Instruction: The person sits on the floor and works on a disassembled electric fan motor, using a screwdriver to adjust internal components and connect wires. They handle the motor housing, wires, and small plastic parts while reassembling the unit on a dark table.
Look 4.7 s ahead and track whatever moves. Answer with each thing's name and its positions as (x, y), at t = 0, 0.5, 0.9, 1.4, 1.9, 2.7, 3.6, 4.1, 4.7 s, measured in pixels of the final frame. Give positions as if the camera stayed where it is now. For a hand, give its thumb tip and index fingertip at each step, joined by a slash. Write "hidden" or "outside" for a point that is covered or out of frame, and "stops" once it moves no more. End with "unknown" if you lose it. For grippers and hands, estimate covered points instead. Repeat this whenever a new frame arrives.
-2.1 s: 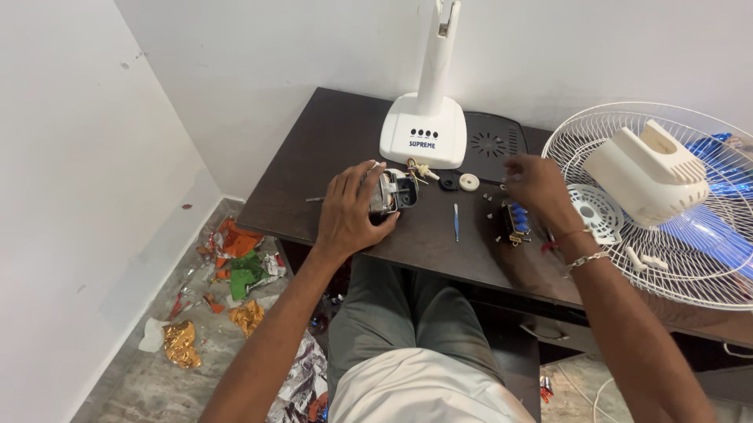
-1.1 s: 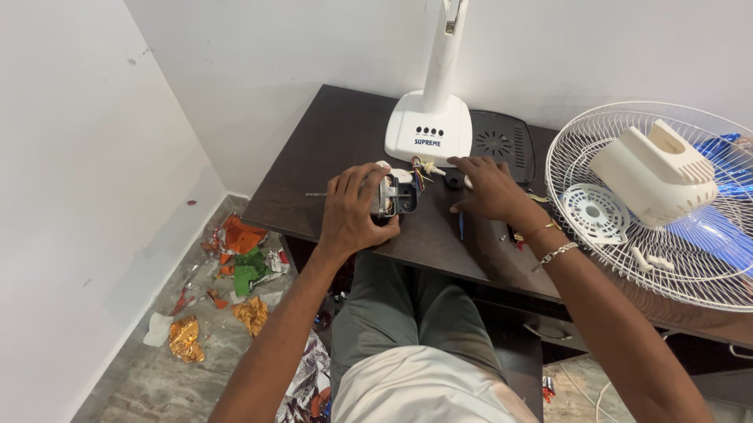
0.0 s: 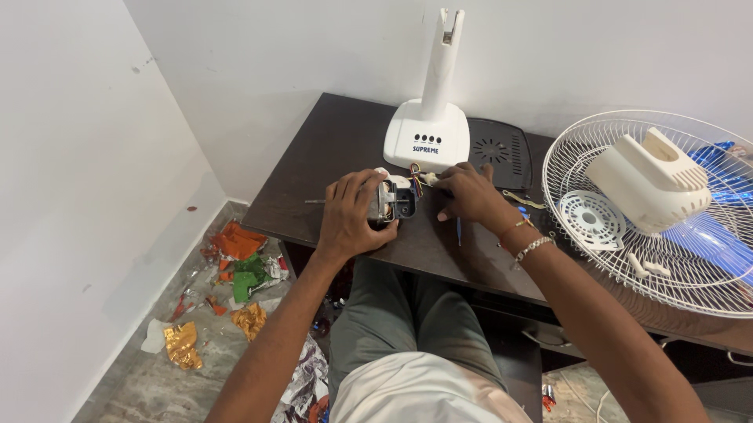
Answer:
white plastic gear shaft: (431, 179) (444, 188) (447, 193) (443, 194) (437, 196) (428, 204) (430, 202) (434, 203) (406, 193)
right hand: (442, 222)/(435, 188) (450, 203)/(455, 193) (458, 208)/(461, 199) (457, 207)/(459, 197) (449, 207)/(453, 196) (440, 214)/(444, 205) (442, 214)/(447, 204) (450, 212)/(453, 203) (444, 210)/(446, 203)

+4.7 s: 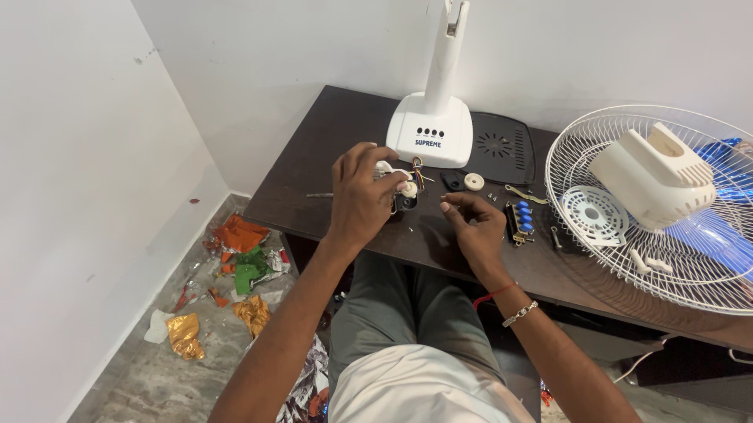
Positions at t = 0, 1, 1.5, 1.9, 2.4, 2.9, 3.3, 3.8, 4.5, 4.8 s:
left hand: (405, 187)/(404, 180) (397, 191)/(406, 189) (402, 196)/(414, 192) (403, 201)/(414, 195) (405, 229)/(398, 166) (398, 219)/(396, 175) stops
right hand: (445, 206)/(447, 198) (420, 227)/(432, 182) (421, 228)/(433, 181) (421, 230)/(431, 183) (429, 222)/(429, 194) (421, 208)/(418, 196) stops

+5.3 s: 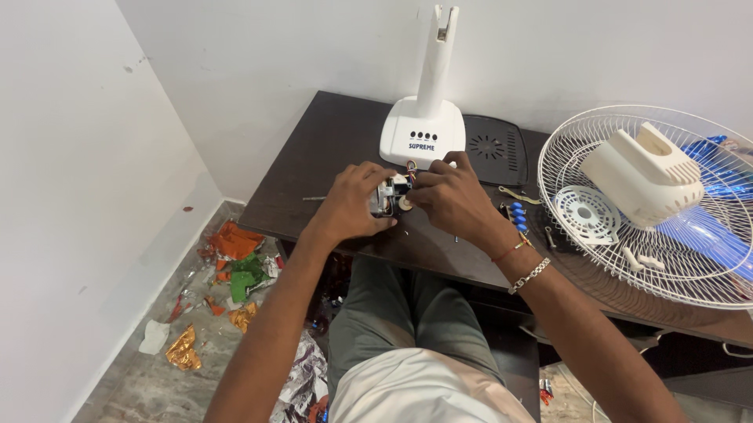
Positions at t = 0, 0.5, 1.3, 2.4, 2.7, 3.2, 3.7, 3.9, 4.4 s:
white plastic gear shaft: (405, 202) (407, 200) (404, 210) (409, 219) (408, 219) (407, 218) (408, 205) stops
left hand: (391, 223)/(390, 172) (388, 219)/(378, 174) (387, 224)/(374, 180) (387, 230)/(385, 188) (386, 229)/(386, 188) (386, 229)/(384, 187) (385, 233)/(378, 175) (383, 232)/(380, 177) (385, 233)/(384, 180)
right hand: (422, 203)/(413, 203) (413, 203)/(413, 194) (406, 225)/(416, 178) (409, 238)/(414, 197) (409, 236)/(414, 199) (408, 235)/(414, 200) (414, 223)/(418, 190) (418, 220)/(426, 208) (419, 220)/(424, 216)

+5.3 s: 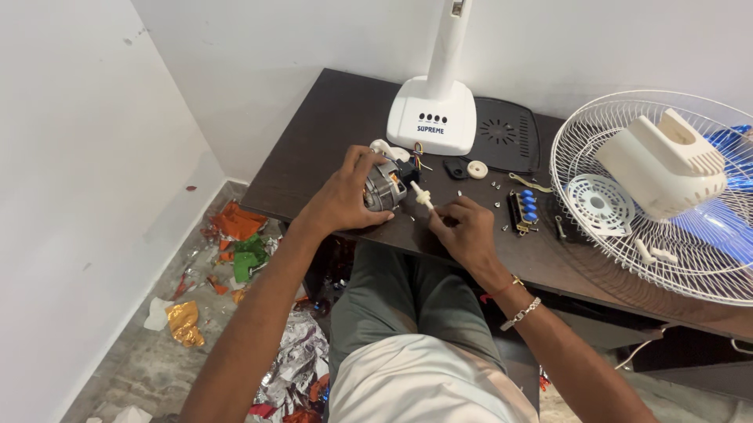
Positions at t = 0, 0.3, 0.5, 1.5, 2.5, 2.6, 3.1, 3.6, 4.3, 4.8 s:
white plastic gear shaft: (424, 197) (431, 191) (429, 191) (440, 182) hidden hidden (431, 195) (443, 199) (446, 188) (422, 192)
right hand: (432, 214)/(437, 209) (443, 209)/(447, 201) (443, 207)/(446, 198) (458, 172)/(451, 168) (436, 185)/(430, 175) (431, 191)/(427, 166) (424, 197)/(427, 169) (468, 171)/(472, 165) (459, 198)/(458, 187) (431, 209)/(436, 200)

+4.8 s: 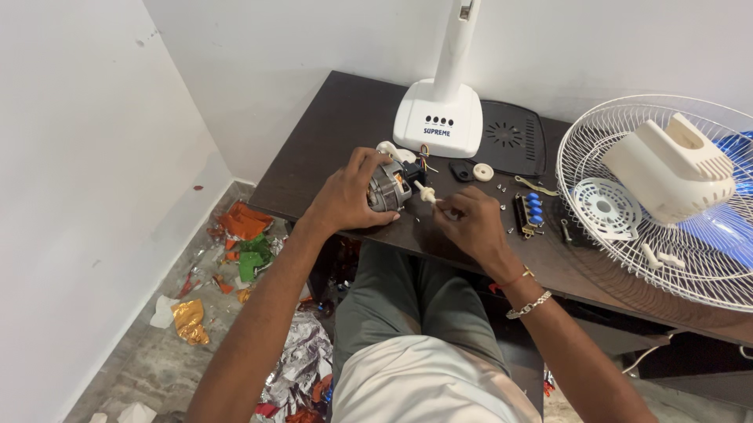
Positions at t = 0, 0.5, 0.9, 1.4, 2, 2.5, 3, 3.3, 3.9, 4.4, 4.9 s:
small blue screwdriver: (467, 213) (467, 213) (467, 213) (467, 213) (467, 213) (467, 213) (464, 209) (462, 204) (457, 211) (442, 205) hidden
right hand: (436, 211)/(441, 202) (428, 205)/(433, 200) (424, 201)/(425, 194) (420, 194)/(427, 196) (421, 199)/(428, 197) (475, 168)/(479, 160) (468, 213)/(475, 203) (471, 207)/(476, 205) (462, 218)/(471, 215) (440, 211)/(438, 198) (422, 217)/(421, 177)

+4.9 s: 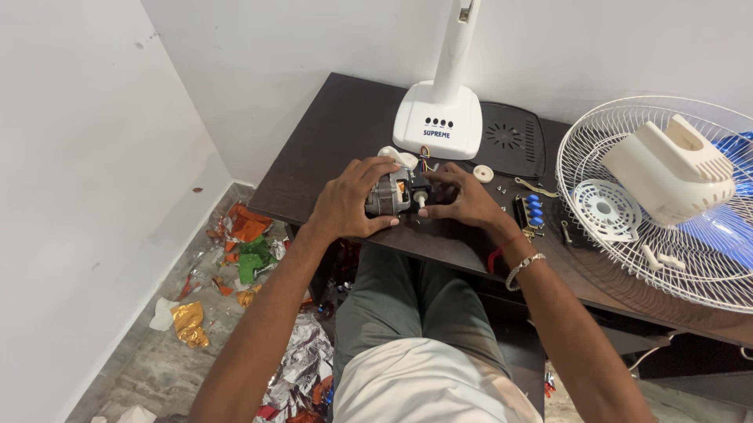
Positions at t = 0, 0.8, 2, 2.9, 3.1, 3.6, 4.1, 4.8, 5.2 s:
round white plastic gear: (482, 173) (482, 173) (482, 171) (446, 197) (473, 178) (478, 174) (482, 175) stops
small black gearbox cover: (460, 171) (460, 171) (460, 171) (460, 171) (460, 171) (460, 171) (465, 166) (451, 193) (455, 192)
right hand: (423, 217)/(422, 177) (425, 222)/(429, 182) (481, 182)/(477, 161) (440, 210)/(443, 184) (465, 190)/(476, 165) (474, 179)/(472, 161) (471, 171)/(470, 164) (459, 193)/(457, 178) (462, 188)/(457, 175)

